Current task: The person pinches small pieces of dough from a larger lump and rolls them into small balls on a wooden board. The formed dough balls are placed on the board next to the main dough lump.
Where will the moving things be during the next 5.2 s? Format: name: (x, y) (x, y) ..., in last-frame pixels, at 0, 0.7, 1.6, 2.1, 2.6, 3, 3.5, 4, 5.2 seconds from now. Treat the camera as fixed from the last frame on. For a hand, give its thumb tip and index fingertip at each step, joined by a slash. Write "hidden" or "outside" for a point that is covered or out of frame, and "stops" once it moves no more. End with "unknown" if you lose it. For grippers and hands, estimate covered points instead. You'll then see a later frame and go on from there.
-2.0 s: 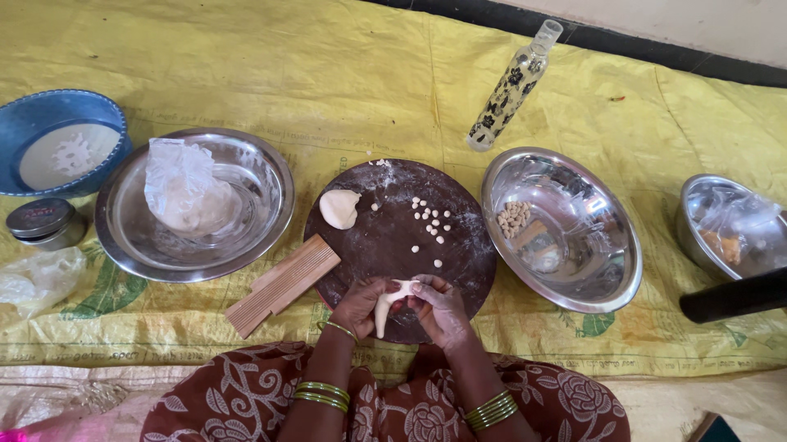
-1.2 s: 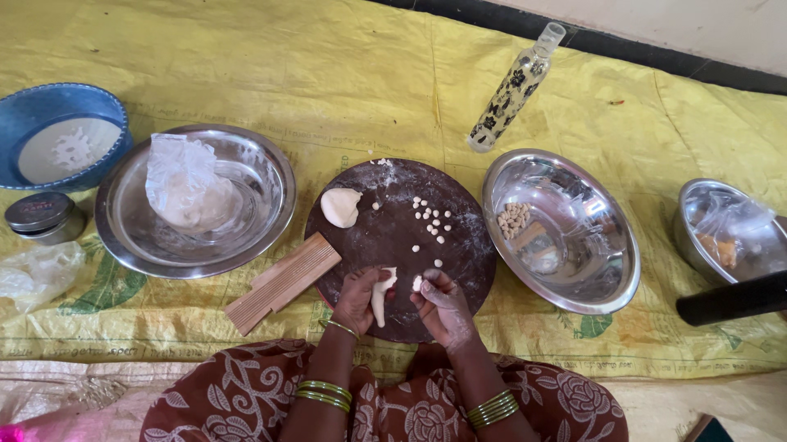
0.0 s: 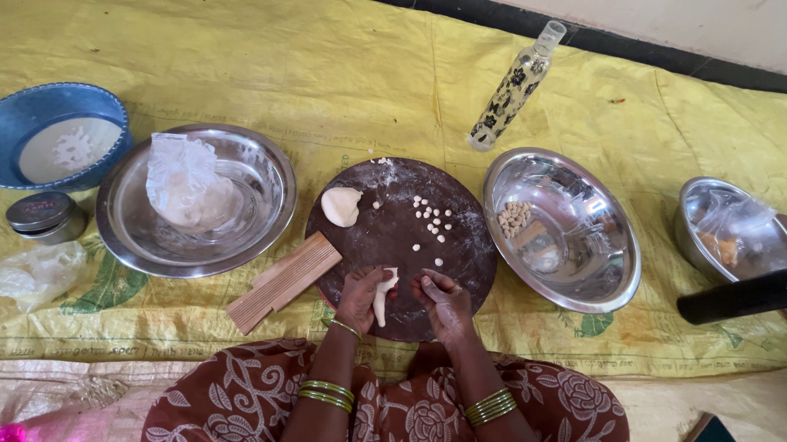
small dough ball: (425, 281) (428, 280) (425, 278) (427, 277) (421, 286) (419, 267) (416, 242) (414, 217) (414, 217)
left hand: (390, 272)/(394, 271) (392, 272)/(393, 273) (392, 270)/(395, 271) (393, 271)/(395, 272) (393, 270)/(396, 270) (372, 271)/(377, 274) (371, 276)/(379, 280) (400, 282)/(397, 276) (399, 277)/(403, 278)
right hand: (425, 279)/(422, 274) (430, 276)/(427, 271) (429, 276)/(424, 268) (429, 274)/(422, 272) (418, 283)/(414, 281) (417, 299)/(417, 293) (453, 280)/(456, 252) (418, 281)/(414, 271) (408, 293)/(405, 277)

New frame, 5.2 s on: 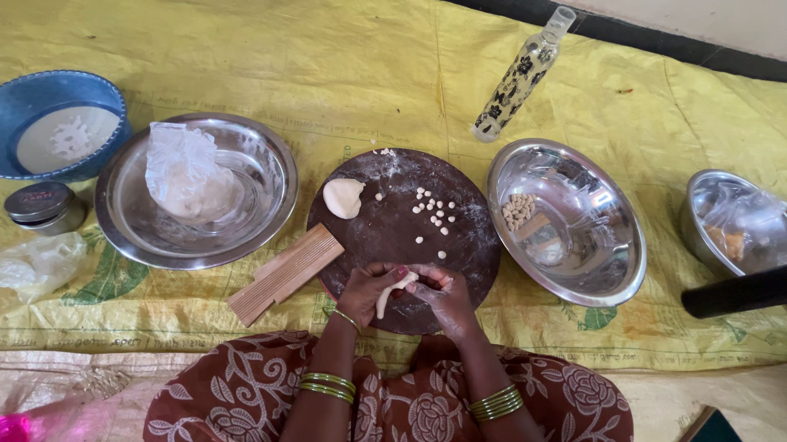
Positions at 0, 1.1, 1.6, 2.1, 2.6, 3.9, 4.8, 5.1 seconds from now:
small dough ball: hidden (436, 277) (431, 262) (437, 264) (446, 266) (439, 269) (430, 227) (430, 227)
left hand: (401, 269)/(404, 270) (408, 279)/(414, 275) (391, 257)/(391, 258) (393, 259)/(394, 261) (393, 260)/(394, 260) (395, 260)/(395, 261) (391, 256)/(393, 256) (396, 258)/(403, 264)
right hand: (410, 286)/(407, 270) (441, 276)/(439, 270) (442, 265)/(440, 264) (441, 264)/(437, 258) (452, 259)/(438, 267) (446, 262)/(434, 263) (444, 270)/(448, 247) (405, 280)/(409, 258)

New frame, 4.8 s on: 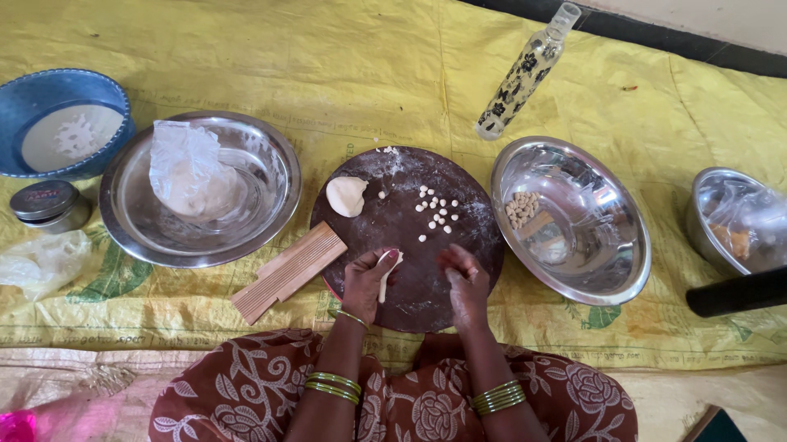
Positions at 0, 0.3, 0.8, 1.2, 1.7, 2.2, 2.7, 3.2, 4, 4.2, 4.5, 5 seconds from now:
dough strip: (385, 279) (394, 282) (392, 287) (391, 297) (394, 296) (389, 286) stops
small dough ball: hidden hidden hidden hidden (431, 279) (430, 264) (438, 267) (439, 271) (439, 266) (442, 263) (441, 267) (431, 272)
left hand: (394, 255)/(396, 255) (399, 257)/(406, 263) (405, 263)/(407, 274) (412, 279)/(412, 275) (411, 276)/(416, 276) (401, 266)/(404, 263) stops
right hand: (448, 270)/(451, 246) (408, 279)/(412, 257) (409, 283)/(410, 268) (419, 279)/(418, 274) (435, 275)/(435, 270) (438, 266)/(438, 258) (443, 262)/(433, 263) (435, 266)/(433, 266) (444, 271)/(440, 255) (443, 269)/(441, 256) (447, 264)/(435, 266) (433, 266)/(427, 273)

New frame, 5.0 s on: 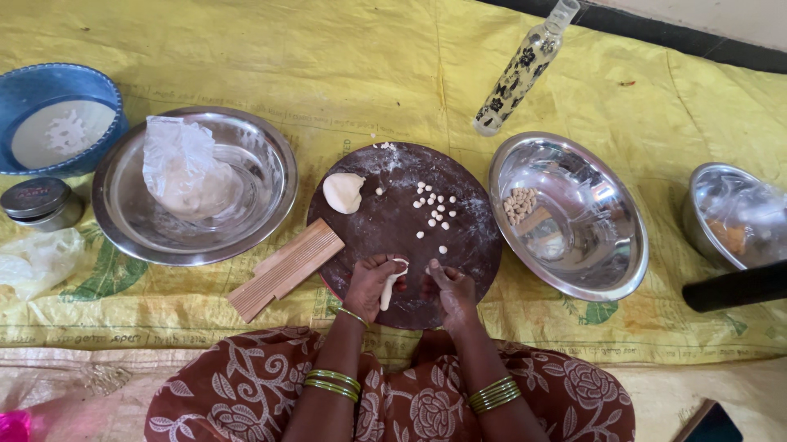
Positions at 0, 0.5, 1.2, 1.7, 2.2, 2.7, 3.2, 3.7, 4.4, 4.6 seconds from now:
dough strip: (389, 284) (391, 284) (381, 277) (386, 265) (388, 263) (391, 265) (397, 258) (392, 259) (412, 266) (401, 267)
cluster of small dough balls: (435, 204) (435, 204) (435, 204) (432, 199) (431, 196) (431, 203) (422, 184) (431, 193) (432, 199) (432, 199)
small dough ball: (430, 269) (438, 253) (402, 205) hidden hidden hidden hidden hidden hidden hidden
left hand: (402, 264)/(404, 261) (403, 265)/(405, 262) (375, 251)/(382, 259) (381, 256)/(389, 265) (383, 252)/(390, 261) (386, 251)/(394, 260) (392, 246)/(398, 260) (387, 246)/(396, 259) (413, 266)/(414, 266) (405, 270)/(399, 266)
right hand: (432, 263)/(426, 270) (441, 273)/(445, 249) (413, 268)/(406, 257) (361, 211)/(371, 185) (424, 207)/(434, 184) (422, 235)/(453, 217) (411, 182)/(427, 168) (449, 188)/(460, 180) (430, 265)/(428, 260) (430, 263)/(425, 271)

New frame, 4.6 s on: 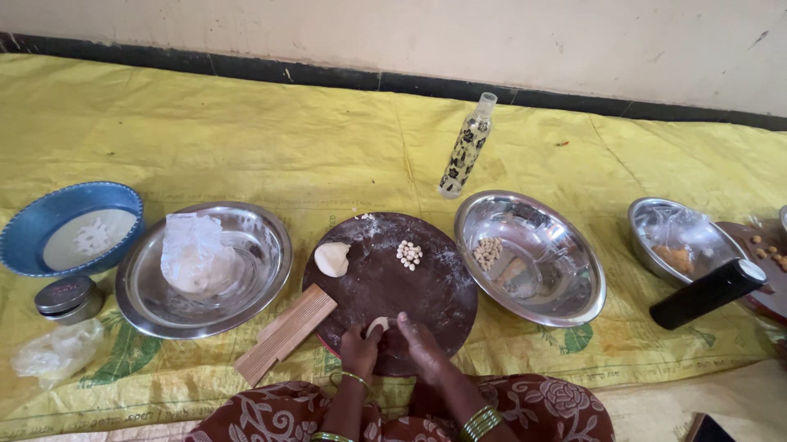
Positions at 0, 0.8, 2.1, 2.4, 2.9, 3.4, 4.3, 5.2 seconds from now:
dough strip: (376, 325) (384, 347) (312, 348) hidden hidden hidden (321, 384) (379, 343)
left hand: (380, 327)/(375, 324) (353, 316)/(359, 303) (283, 320)/(310, 290) (314, 314)/(350, 289) (337, 317)/(365, 292) (339, 327)/(362, 306) (276, 325)/(274, 306) (385, 340)/(385, 341)
right hand: (401, 316)/(400, 326) (375, 332)/(366, 323) (300, 364)/(321, 313) (338, 303)/(344, 278) (348, 289)/(358, 261) (363, 318)/(367, 301) (319, 387)/(305, 365) (397, 352)/(393, 332)

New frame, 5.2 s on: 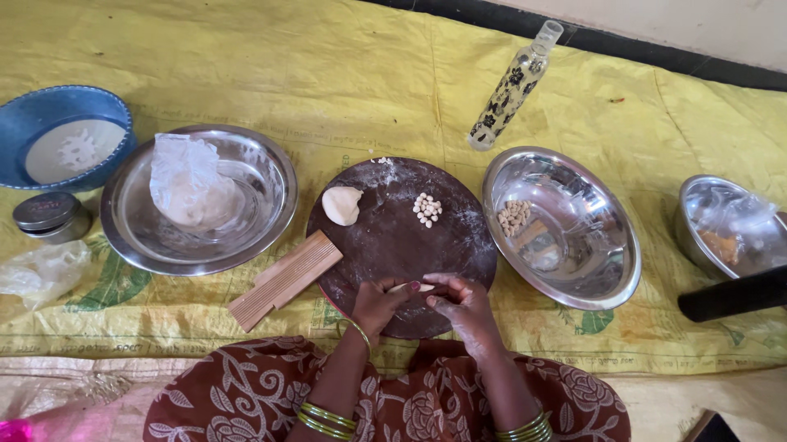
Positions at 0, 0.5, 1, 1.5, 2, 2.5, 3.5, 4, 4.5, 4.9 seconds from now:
dough strip: (409, 289) (393, 309) (394, 303) (396, 286) hidden hidden hidden hidden hidden hidden
small dough ball: hidden hidden (424, 289) (438, 278) (439, 281) (437, 278) (434, 278) (433, 277) (437, 280) (443, 282)
left hand: (415, 287)/(413, 288) (409, 290)/(411, 292) (408, 292)/(412, 294) (398, 279)/(399, 282) (397, 285)/(398, 290) stops
right hand: (428, 299)/(426, 279) (417, 300)/(415, 288) (420, 291)/(421, 287) (444, 278)/(443, 271) (439, 279)/(440, 272) (436, 278)/(432, 270) (443, 277)/(435, 270) (438, 281)/(434, 269) (442, 279)/(433, 272) (449, 273)/(438, 279)

